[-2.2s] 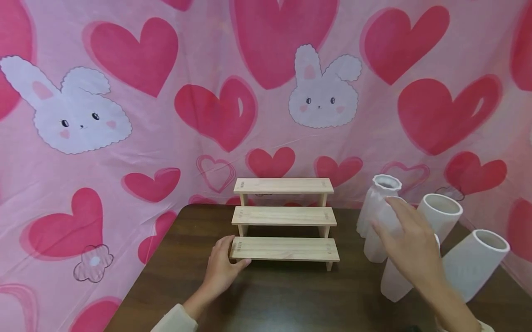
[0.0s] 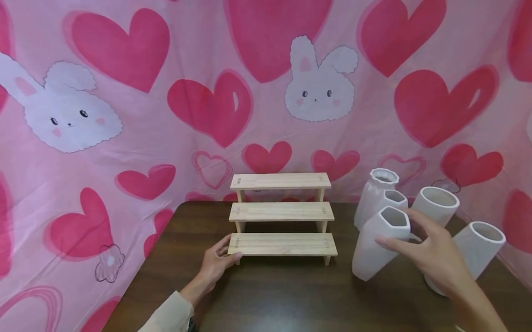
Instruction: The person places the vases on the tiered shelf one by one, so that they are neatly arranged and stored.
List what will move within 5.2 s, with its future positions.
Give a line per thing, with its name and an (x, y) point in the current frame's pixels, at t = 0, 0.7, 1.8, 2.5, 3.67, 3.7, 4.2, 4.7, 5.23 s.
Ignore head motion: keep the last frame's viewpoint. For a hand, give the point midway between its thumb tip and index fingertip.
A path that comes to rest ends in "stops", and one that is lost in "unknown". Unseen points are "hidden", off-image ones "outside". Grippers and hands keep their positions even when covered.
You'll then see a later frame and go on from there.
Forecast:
white faceted vase with pentagonal mouth: (380, 243) (326, 224) (261, 215) stops
right hand: (391, 225) (327, 205) (253, 196) (251, 196) (355, 196) (361, 197) (463, 203) (489, 240) (479, 252)

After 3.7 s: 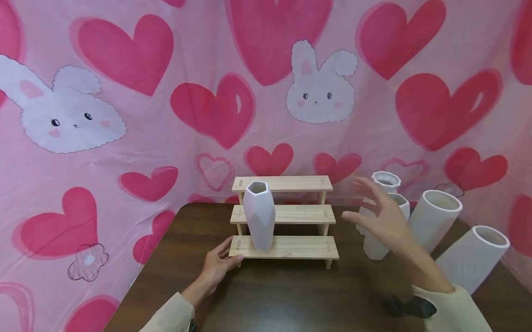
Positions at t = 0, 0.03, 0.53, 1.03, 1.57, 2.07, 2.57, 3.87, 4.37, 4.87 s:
white tapered textured vase: (472, 261) (472, 261) (472, 261) (465, 263) (465, 263) (458, 262) hidden (318, 218) (310, 220) (309, 220)
right hand: (352, 196) (357, 196) (460, 204) (489, 243) (478, 255) (476, 246) unknown

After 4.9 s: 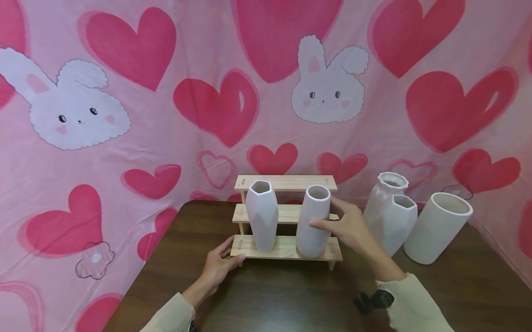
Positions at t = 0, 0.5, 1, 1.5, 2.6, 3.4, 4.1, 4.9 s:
white faceted vase with hexagonal mouth: (396, 225) (396, 225) (396, 225) (396, 225) (395, 229) (385, 212) (365, 182) (331, 154)
right hand: (314, 210) (329, 208) (371, 199) (408, 201) (400, 210) (394, 190) (373, 157) (333, 133)

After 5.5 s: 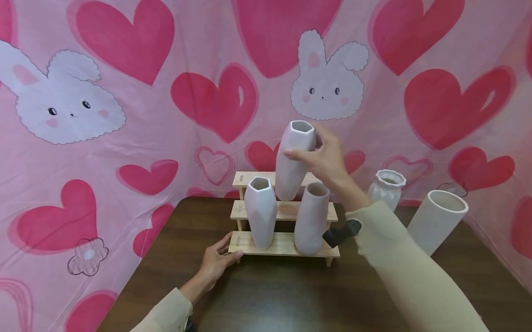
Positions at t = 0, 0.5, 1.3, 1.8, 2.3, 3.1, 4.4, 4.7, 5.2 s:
white faceted vase with hexagonal mouth: (294, 160) (280, 165) (274, 171) stops
right hand: (292, 138) (275, 144) (267, 156) (268, 155) (292, 148) (351, 154) (446, 196) stops

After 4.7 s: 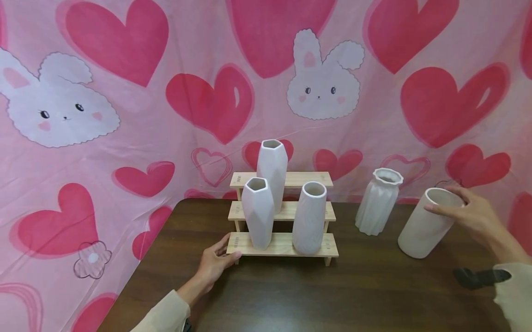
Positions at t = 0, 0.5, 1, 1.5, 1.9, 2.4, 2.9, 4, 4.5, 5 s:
white wide cylindrical vase: (430, 223) (429, 224) (417, 214) (386, 197) (363, 184) (337, 176) (316, 171) stops
right hand: (444, 196) (445, 196) (430, 187) (398, 167) (371, 153) (338, 148) (314, 150) (307, 151) (313, 148) (356, 151)

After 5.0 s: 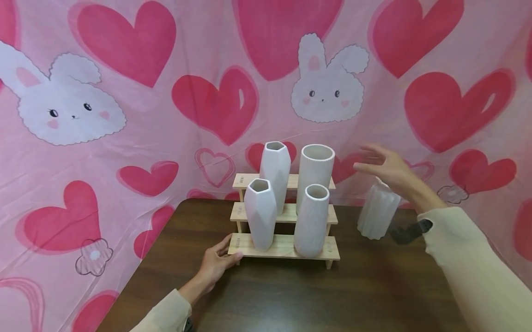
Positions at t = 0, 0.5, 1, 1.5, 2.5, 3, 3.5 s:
white ribbed vase with scalloped rim: (379, 208) (379, 208) (381, 205) (382, 206) (385, 179) (371, 148) (339, 123)
right hand: (359, 155) (388, 163) (387, 177) (386, 179) (395, 148) (382, 107) (348, 84)

